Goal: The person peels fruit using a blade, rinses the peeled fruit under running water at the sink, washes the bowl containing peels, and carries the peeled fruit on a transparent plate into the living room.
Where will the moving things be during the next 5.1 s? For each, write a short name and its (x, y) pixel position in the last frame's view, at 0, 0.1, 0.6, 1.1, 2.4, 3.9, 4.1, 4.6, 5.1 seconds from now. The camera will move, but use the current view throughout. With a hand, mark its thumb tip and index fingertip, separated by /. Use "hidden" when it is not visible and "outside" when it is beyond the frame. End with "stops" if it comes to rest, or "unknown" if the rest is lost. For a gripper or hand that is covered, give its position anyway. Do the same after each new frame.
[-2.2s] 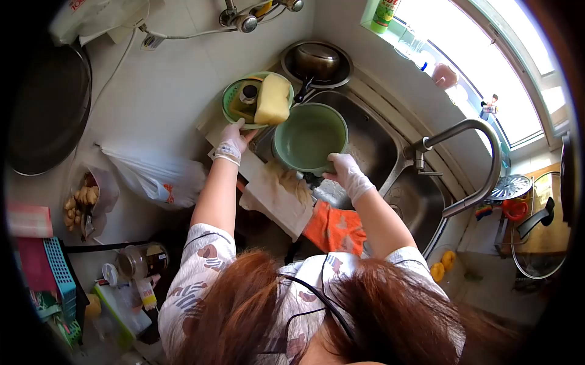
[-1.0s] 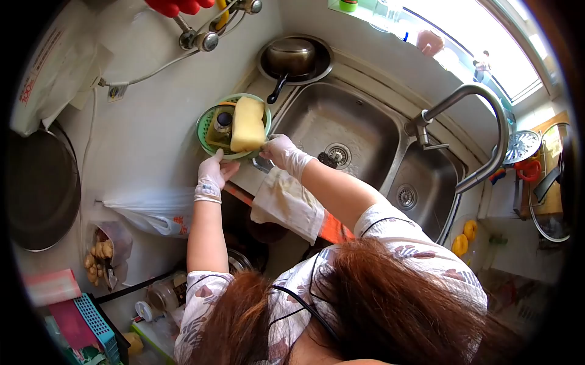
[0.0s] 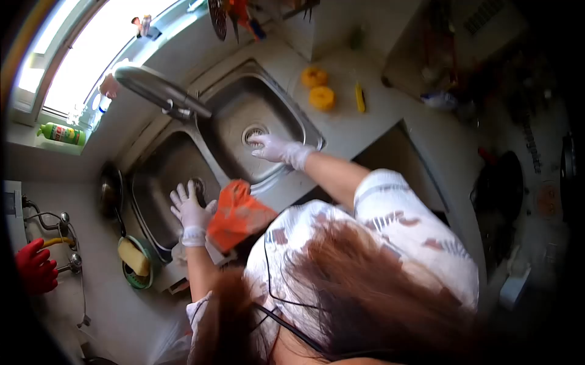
transparent plate: (327, 91) (327, 91) (327, 91) (327, 91) (323, 114) (474, 312) (479, 319) (487, 328) (474, 356)
peeled yellow peach: (314, 78) (314, 78) (314, 78) (314, 78) (317, 93) (484, 304) (486, 314) (493, 323) (480, 348)
peeled yellow peach: (322, 98) (322, 98) (322, 98) (322, 98) (329, 123) (467, 317) (471, 323) (481, 331) (469, 359)
left hand: (208, 197)/(190, 185) (227, 181)/(209, 168) (311, 121)/(314, 119) (281, 132)/(285, 133) (211, 101)/(215, 106) unknown
right hand: (251, 153)/(250, 141) (274, 124)/(263, 133) (335, 111)/(305, 125) (319, 112)/(296, 127) (353, 146)/(348, 140) (450, 325)/(451, 321) (454, 332)/(454, 328) (464, 340)/(464, 337) (456, 364)/(458, 360)

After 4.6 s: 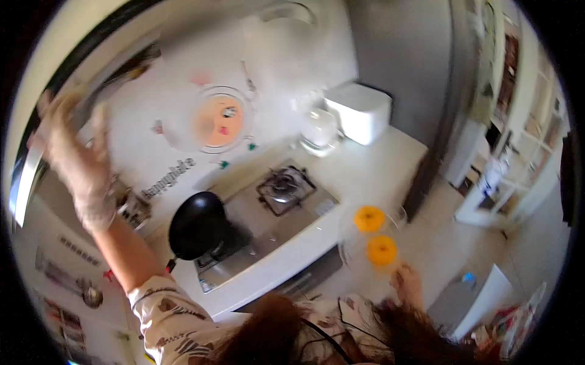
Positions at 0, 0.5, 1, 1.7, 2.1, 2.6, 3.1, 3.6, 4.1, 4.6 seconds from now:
transparent plate: (373, 242) (456, 192) (475, 147) (487, 122) (491, 119) (509, 121) (526, 116) (525, 105) (523, 95) (529, 94)
peeled yellow peach: (369, 219) (448, 177) (468, 138) (481, 116) (487, 114) (507, 117) (524, 111) (523, 101) (521, 91) (528, 91)
peeled yellow peach: (381, 250) (457, 201) (479, 157) (489, 129) (494, 128) (512, 129) (528, 122) (527, 110) (525, 99) (530, 98)
white door with glass panes: (523, 151) (523, 151) (523, 151) (528, 140) (543, 177) (540, 193) (540, 193) (540, 193) hidden hidden
left hand: (101, 107)/(81, 91) (425, 187)/(424, 193) (459, 155)/(459, 154) (476, 130)/(476, 128) (480, 126)/(481, 127) (500, 128)/(503, 129) (519, 121)/(520, 122) (519, 109)/(520, 110) (518, 97)/(518, 98) (524, 96)/(525, 97)
right hand: (403, 268)/(397, 268) (472, 210)/(465, 209) (497, 158)/(496, 161) (510, 150)/(511, 152) (514, 178)/(514, 179) (498, 188)/(497, 190) (516, 191)/(515, 193) (523, 160)/(522, 161) (529, 152)/(530, 153) (535, 137)/(535, 138)

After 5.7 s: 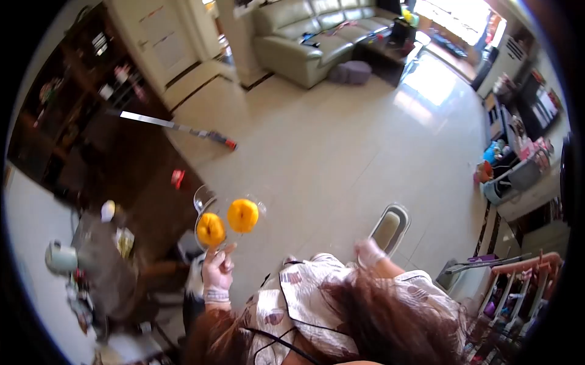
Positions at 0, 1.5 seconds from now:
transparent plate: (229, 222) (288, 35)
peeled yellow peach: (211, 230) (281, 33)
peeled yellow peach: (243, 215) (296, 35)
left hand: (221, 254)/(218, 240) (276, 37)/(280, 38)
right hand: (356, 252)/(356, 252) (336, 115)/(336, 120)

